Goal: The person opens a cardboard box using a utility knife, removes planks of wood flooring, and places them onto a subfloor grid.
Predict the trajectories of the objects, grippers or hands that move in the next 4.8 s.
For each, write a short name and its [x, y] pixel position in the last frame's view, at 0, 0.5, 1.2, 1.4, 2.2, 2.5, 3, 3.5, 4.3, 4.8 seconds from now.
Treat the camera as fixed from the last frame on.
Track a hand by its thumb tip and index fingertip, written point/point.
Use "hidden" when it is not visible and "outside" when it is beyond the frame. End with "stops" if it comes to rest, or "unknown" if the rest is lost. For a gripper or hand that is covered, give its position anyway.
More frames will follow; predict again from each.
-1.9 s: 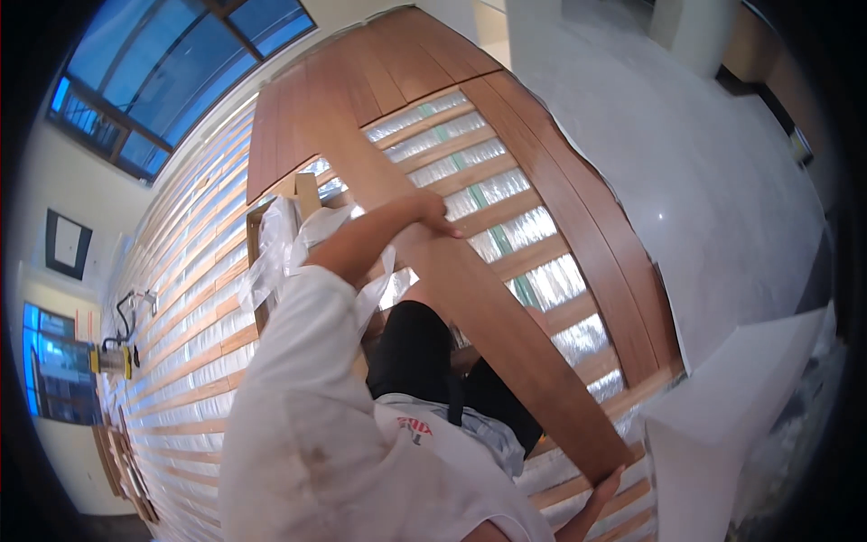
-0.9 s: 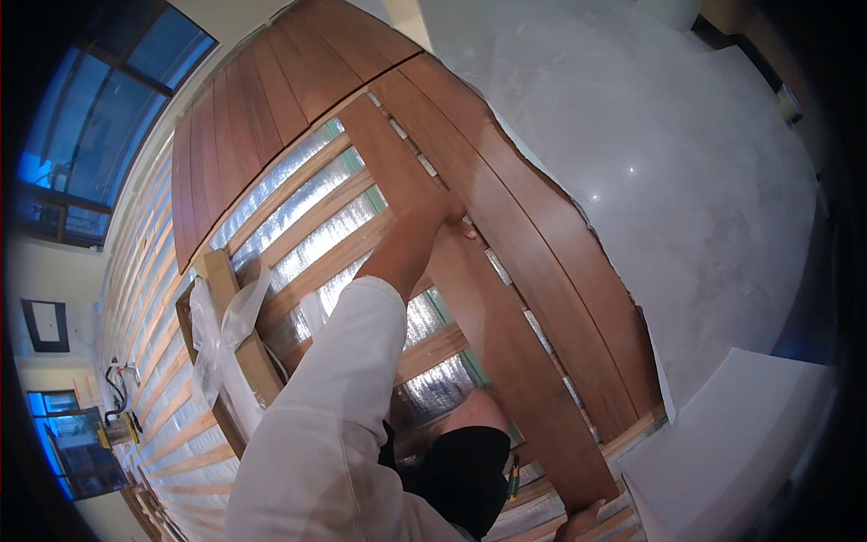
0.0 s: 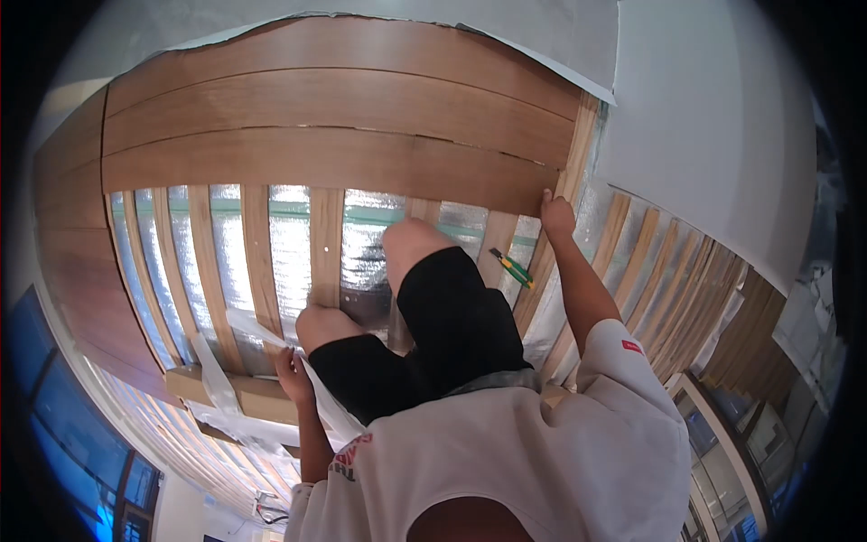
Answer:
reddish-brown floor plank: [318, 159] [300, 153] [267, 125] stops
reddish-brown floor plank with a dark knot: hidden hidden hidden hidden hidden [373, 476] [373, 476] [373, 476] [321, 474] outside
white foam strip: hidden hidden hidden [299, 432] [299, 432] [357, 418] [379, 537] outside stops
left hand: [295, 355]/[290, 348] [363, 418]/[360, 416] [363, 421]/[358, 411] [379, 405]/[362, 411] [386, 423]/[379, 429] [387, 415]/[384, 416] outside [388, 423]/[382, 433] [379, 421]/[384, 417] [380, 495]/[382, 488]
right hand: [548, 195]/[552, 202] [513, 189]/[507, 188] [518, 266]/[525, 260] [527, 257]/[532, 253] [500, 227]/[502, 217] [517, 226]/[519, 216] [513, 223]/[515, 212] [493, 251]/[486, 237] [502, 241]/[496, 225] [459, 189]/[460, 185]

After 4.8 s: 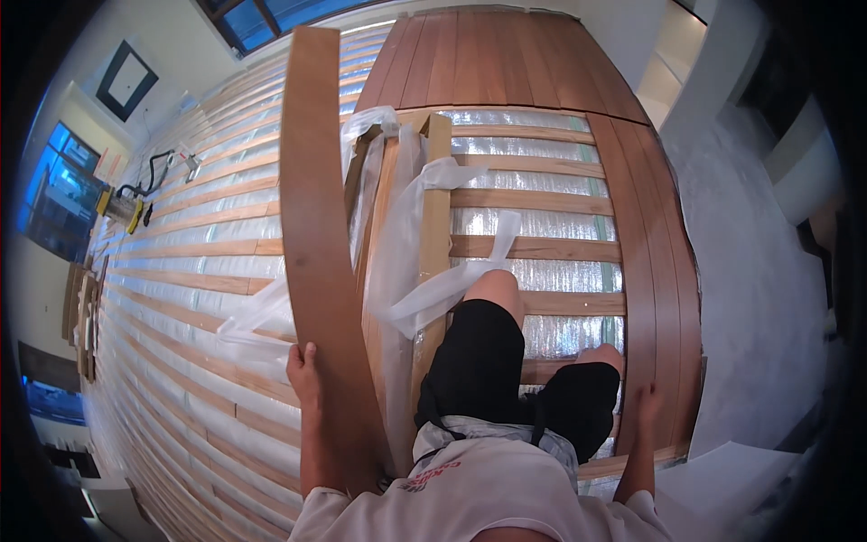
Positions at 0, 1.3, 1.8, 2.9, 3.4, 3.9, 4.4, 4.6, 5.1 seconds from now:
reddish-brown floor plank with a dark knot: [318, 257] [504, 418] [513, 338] [625, 248] [624, 242] [618, 292] [600, 301] [607, 304] [604, 286]
green and yellow utility knife: [579, 460] [579, 460] [579, 460] [579, 460] [579, 460] [579, 460] [579, 460] [579, 460] [556, 458]
white foam strip: [440, 291] [440, 291] [440, 291] [440, 291] [440, 291] [440, 291] [440, 291] [420, 288] [440, 277]
left hand: [314, 340]/[318, 344] [356, 380]/[339, 375] [503, 279]/[469, 257] [622, 239]/[607, 231] [591, 237]/[589, 231] [400, 310]/[398, 300] [381, 323]/[378, 314] [378, 334]/[376, 322] [383, 325]/[377, 310]
right hand: [648, 384]/[645, 386] [675, 365]/[673, 369] [634, 482]/[623, 486] [630, 493]/[614, 487] [628, 487]/[614, 480] [617, 455]/[611, 456] [590, 449]/[588, 449] [583, 454]/[581, 459] [537, 456]/[546, 460]

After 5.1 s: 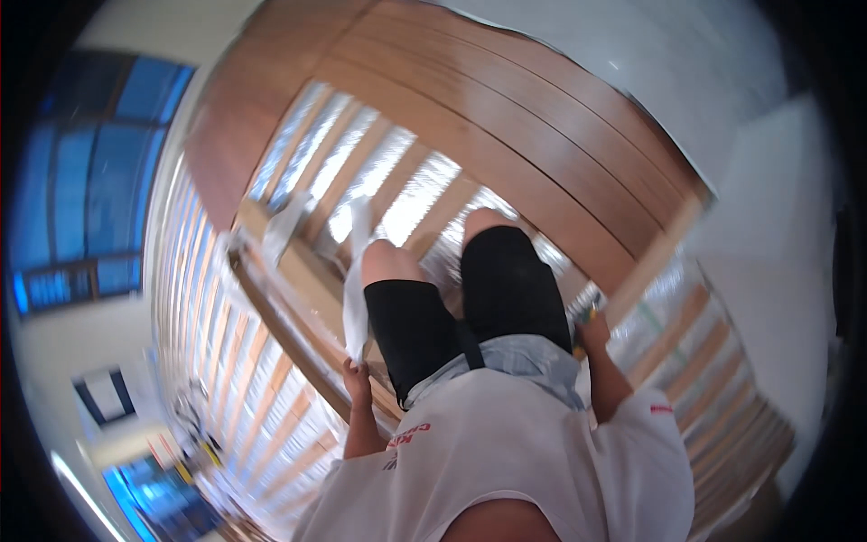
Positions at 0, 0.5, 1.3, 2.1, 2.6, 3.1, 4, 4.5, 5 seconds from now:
long cardboard box: [305, 318] [305, 318] [305, 318] [305, 318] [337, 331] [342, 347] [358, 388] [323, 367] [326, 371]
green and yellow utility knife: [583, 322] hidden hidden [601, 350] stops
white foam strip: [355, 298] [350, 338] [318, 370] [294, 371] stops
left hand: [364, 363]/[353, 357] [337, 407]/[338, 411] [361, 441]/[352, 436] [352, 410]/[351, 404] [395, 392]/[397, 391] [425, 408]/[428, 414] [477, 450]/[476, 455] [459, 468]/[453, 473] [440, 477]/[435, 480]
right hand: [580, 324]/[593, 318] [608, 332]/[614, 333] [597, 274]/[587, 282] [596, 282]/[590, 281] [601, 298]/[596, 304] [603, 288]/[604, 298] [570, 232]/[566, 195] [590, 240]/[587, 218] [595, 246]/[596, 231]

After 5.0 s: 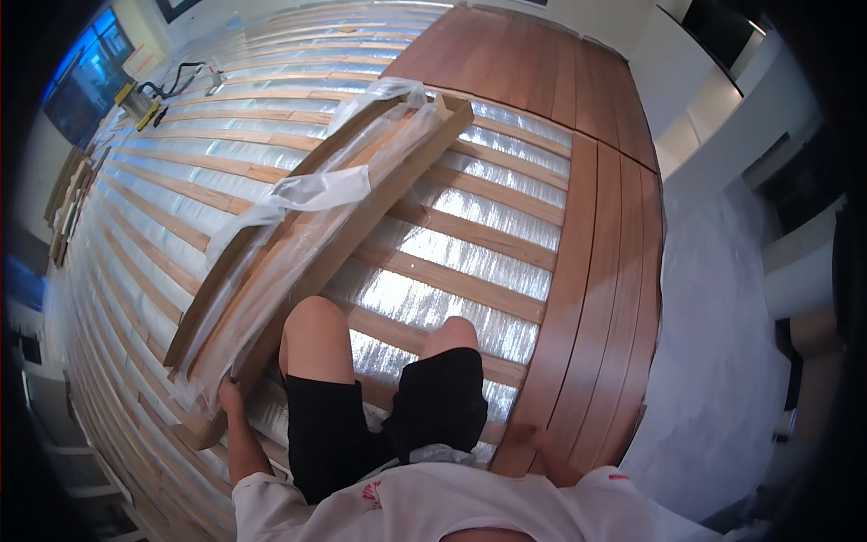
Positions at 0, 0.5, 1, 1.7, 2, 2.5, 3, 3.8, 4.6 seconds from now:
reddish-brown floor plank: hidden hidden hidden hidden hidden [286, 262] [308, 246] [316, 238] [314, 238]
long cardboard box: [322, 230] [319, 245] stops
clear plastic wrap: [318, 237] [318, 237] [318, 237] [318, 237] [311, 238] [341, 287] [349, 260] stops
left hand: [239, 385]/[233, 380] [256, 375]/[257, 390] [272, 293]/[271, 280] [283, 274]/[281, 260] [284, 272]/[282, 259] [335, 321]/[340, 320] [278, 308]/[271, 286] [277, 309]/[258, 272] [280, 311]/[281, 301]
right hand: [520, 433]/[530, 427] [519, 409]/[515, 414] [523, 435]/[521, 441] [370, 539]/[382, 538] outside [429, 539]/[431, 534] outside [413, 521]/[410, 519] [417, 513]/[421, 510]

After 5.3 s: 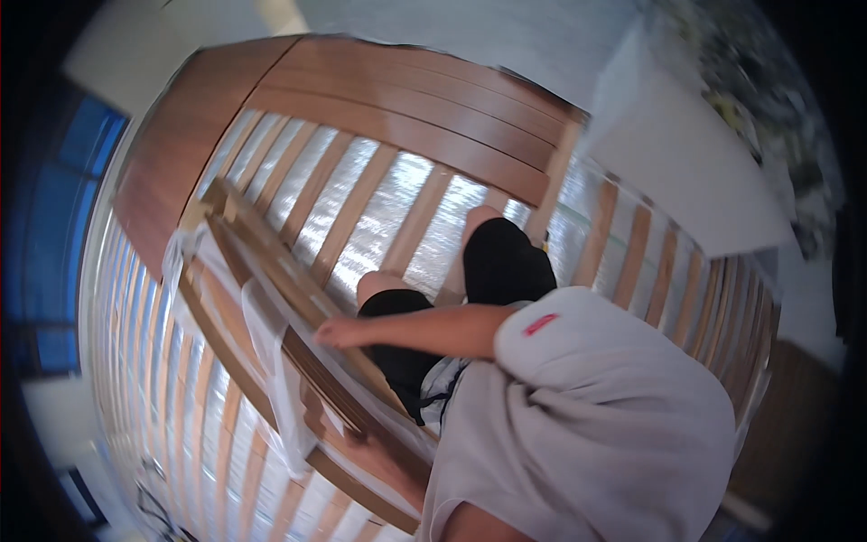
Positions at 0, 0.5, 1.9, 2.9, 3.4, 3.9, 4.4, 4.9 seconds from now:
reddish-brown floor plank: [301, 355] [298, 382] [373, 313] [355, 153] [348, 144] [371, 150] [386, 157] [388, 174]
white foam strip: [274, 359] [274, 359] [274, 359] [274, 359] [274, 359] [274, 359] [312, 404] [305, 440]
left hand: [367, 420]/[351, 411] [394, 495]/[371, 487] [288, 408]/[281, 368] [343, 165]/[338, 164] [334, 157]/[329, 154] [398, 244]/[387, 235] [370, 362]/[370, 346] [390, 443]/[385, 434]
right hand: [312, 339]/[324, 345] [294, 363]/[303, 381] [574, 291]/[556, 275] [599, 240]/[598, 249] [550, 203]/[550, 211] [557, 207]/[553, 221] [527, 208]/[527, 212] [511, 230]/[509, 229]

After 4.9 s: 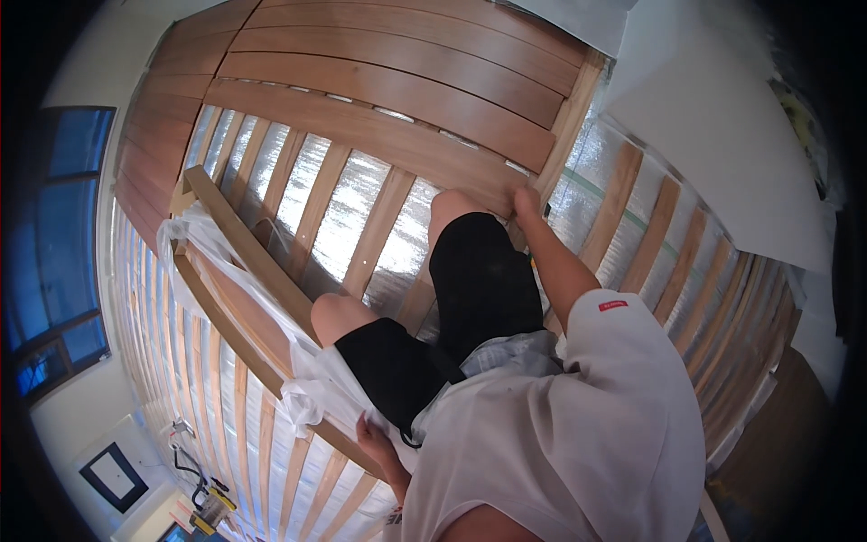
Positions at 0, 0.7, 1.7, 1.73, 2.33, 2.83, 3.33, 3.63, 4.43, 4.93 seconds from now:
reddish-brown floor plank: [366, 131] [356, 125] [344, 119] stops
reddish-brown floor plank: [251, 318] [251, 318] [251, 318] [251, 318] [251, 318] [251, 318] [251, 318] [251, 318] [311, 335] [301, 348]
white foam strip: [309, 393] [309, 393] [309, 393] [309, 393] [318, 383] [296, 408] [348, 452] [319, 454] [315, 463] [315, 463]
left hand: [368, 423]/[364, 413] [375, 414]/[369, 406] [400, 457]/[401, 458] [391, 453]/[393, 454] [349, 361]/[327, 355] [288, 441]/[281, 434] [357, 468]/[360, 468] [329, 439]/[332, 442] [335, 367]/[329, 379] [332, 384]/[321, 390]
right hand: [513, 189]/[513, 186] [503, 193]/[492, 173] [540, 240]/[549, 236] [539, 235]/[547, 230] [593, 237]/[601, 234] [561, 220]/[562, 210] [562, 227]/[561, 211] [552, 233]/[552, 218] [568, 242]/[569, 232] [559, 263]/[562, 249]

